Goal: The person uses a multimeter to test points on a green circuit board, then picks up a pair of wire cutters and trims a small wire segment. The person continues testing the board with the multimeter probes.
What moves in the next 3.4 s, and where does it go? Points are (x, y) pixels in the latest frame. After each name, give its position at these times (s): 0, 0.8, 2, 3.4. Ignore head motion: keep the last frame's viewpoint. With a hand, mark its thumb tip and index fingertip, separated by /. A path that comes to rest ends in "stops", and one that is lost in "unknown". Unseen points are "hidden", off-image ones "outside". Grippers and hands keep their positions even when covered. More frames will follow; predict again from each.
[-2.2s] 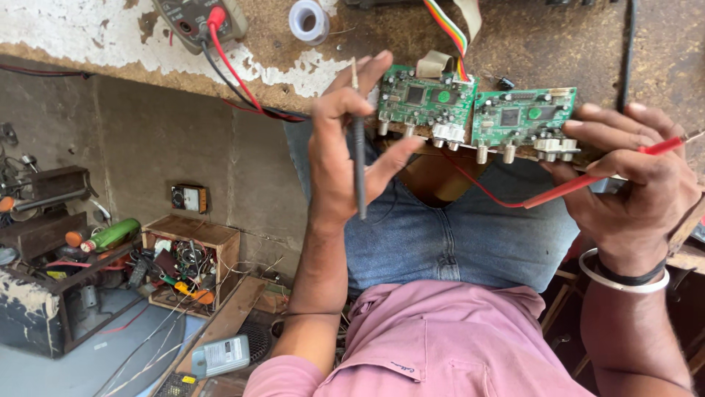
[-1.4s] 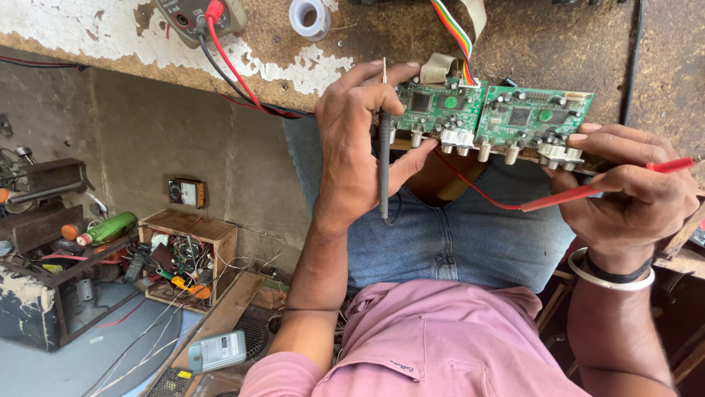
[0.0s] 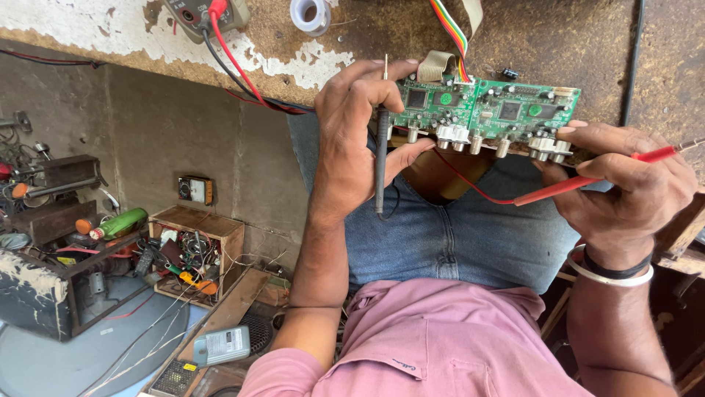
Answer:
left hand: (432, 145)/(392, 105) (426, 142)/(391, 105) (426, 132)/(396, 113) (433, 141)/(401, 115)

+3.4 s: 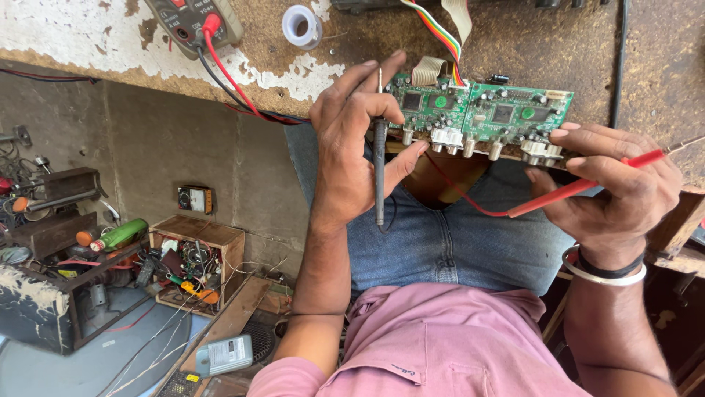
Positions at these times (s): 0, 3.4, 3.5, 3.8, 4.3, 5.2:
black multimeter probe: (379, 160) hidden (359, 213) (308, 167) (323, 135) (300, 113)
red multimeter probe: (589, 182) (654, 238) outside outside (627, 155) (614, 146)
green circuit board with sockets: (426, 110) (411, 90) stops
green circuit board with sockets: (515, 117) (499, 102) stops
left hand: (428, 143)/(394, 117) (445, 166)/(415, 139) (382, 163)/(381, 123) (299, 154)/(307, 91) (348, 131)/(320, 79) (338, 112)/(352, 84)
right hand: (527, 164)/(587, 161) (596, 233)/(655, 182) (652, 211)/(657, 144) outside/(697, 100) (583, 144)/(596, 128) (587, 159)/(588, 145)

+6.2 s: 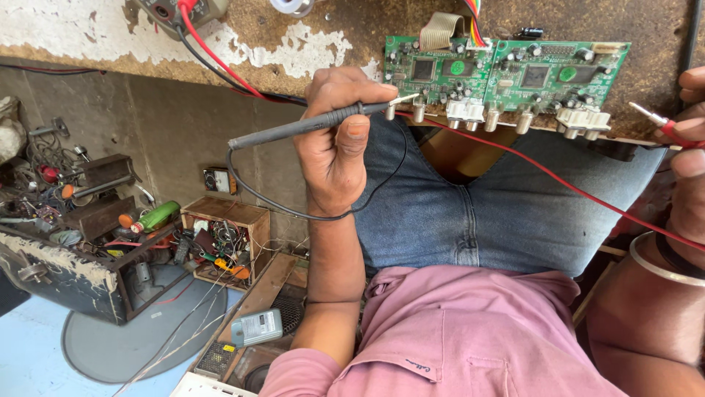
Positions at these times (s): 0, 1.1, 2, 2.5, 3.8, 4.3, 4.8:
multicoloured wire cable: (475, 18) (475, 18) (428, 14) (435, 17) (506, 82) (506, 95) (592, 35)
left hand: (368, 124)/(387, 95) (470, 231)/(481, 186) (506, 148)/(487, 104) (513, 145)/(486, 100) (529, 190)/(493, 149) (492, 188)/(472, 141) (541, 193)/(503, 142)
right hand: (692, 162)/(665, 157) (484, 246)/(469, 210) (460, 67)/(473, 48) (469, 65)/(478, 49) (505, 131)/(515, 115) (501, 147)/(511, 119) (545, 99)/(563, 63)

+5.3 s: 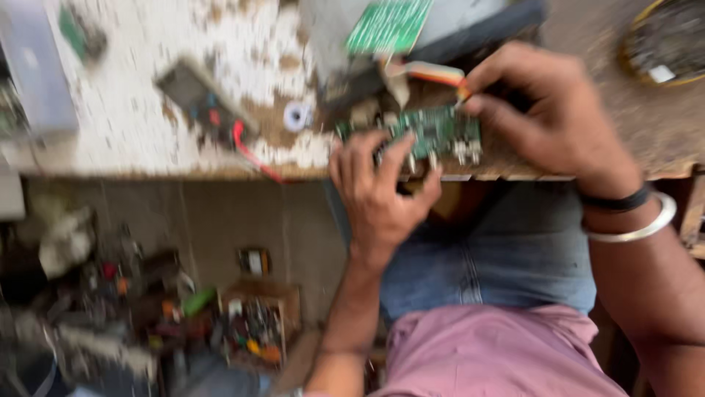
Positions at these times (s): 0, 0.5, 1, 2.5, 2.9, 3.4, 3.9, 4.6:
multicoloured wire cable: (435, 74) (416, 69) (424, 72) (431, 79) (428, 79) (428, 81) (411, 84) (404, 66)
grey flat ribbon cable: (394, 86) (394, 86) (394, 86) (394, 86) (394, 86) (394, 86) (394, 86) (350, 99)
left hand: (436, 170)/(408, 141) (408, 161)/(376, 132) (409, 159)/(378, 132) (412, 158)/(380, 128) (410, 155)/(378, 128) (408, 155)/(378, 129) (406, 156)/(375, 128) (426, 153)/(377, 133)
right hand: (466, 107)/(467, 87) (444, 96)/(448, 87) (449, 93)/(448, 87) (451, 95)/(447, 85) (452, 96)/(454, 88) (449, 91)/(452, 83) (435, 103)/(430, 90) (337, 116)/(343, 90)

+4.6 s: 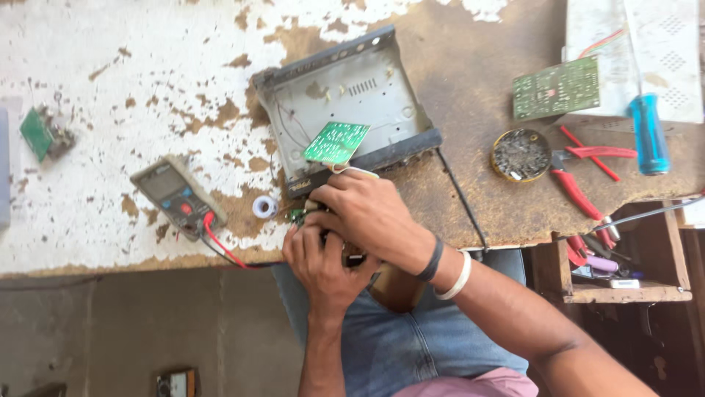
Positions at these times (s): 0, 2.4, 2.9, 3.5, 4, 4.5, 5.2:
grey flat ribbon cable: (316, 202) (356, 190) (361, 184) (354, 185) (345, 176) (350, 180) (355, 168)
right hand: (313, 220)/(317, 201) (368, 231)/(372, 219) (378, 235)/(382, 222) (376, 201)/(380, 179) (360, 184)/(363, 173) (360, 185)/(361, 166) (391, 172)/(393, 148)

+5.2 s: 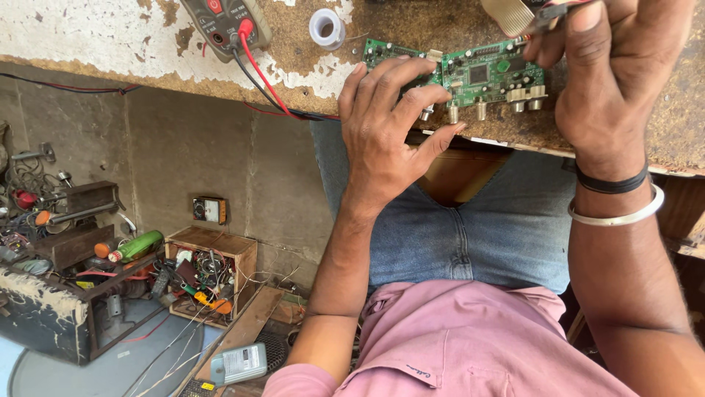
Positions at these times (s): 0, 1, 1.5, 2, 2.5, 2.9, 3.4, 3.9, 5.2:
grey flat ribbon cable: (512, 13) (508, 17) (501, 41) (497, 43) (495, 48) (495, 55) (491, 53) (486, 54) (487, 33)
right hand: (584, 26)/outside (517, 52)/(532, 55) (515, 53)/(524, 57) (516, 57)/(521, 63) (516, 60)/(517, 68) (520, 61)/(516, 71) (519, 62)/(512, 73) (522, 63)/(510, 76) (625, 51)/(592, 61)

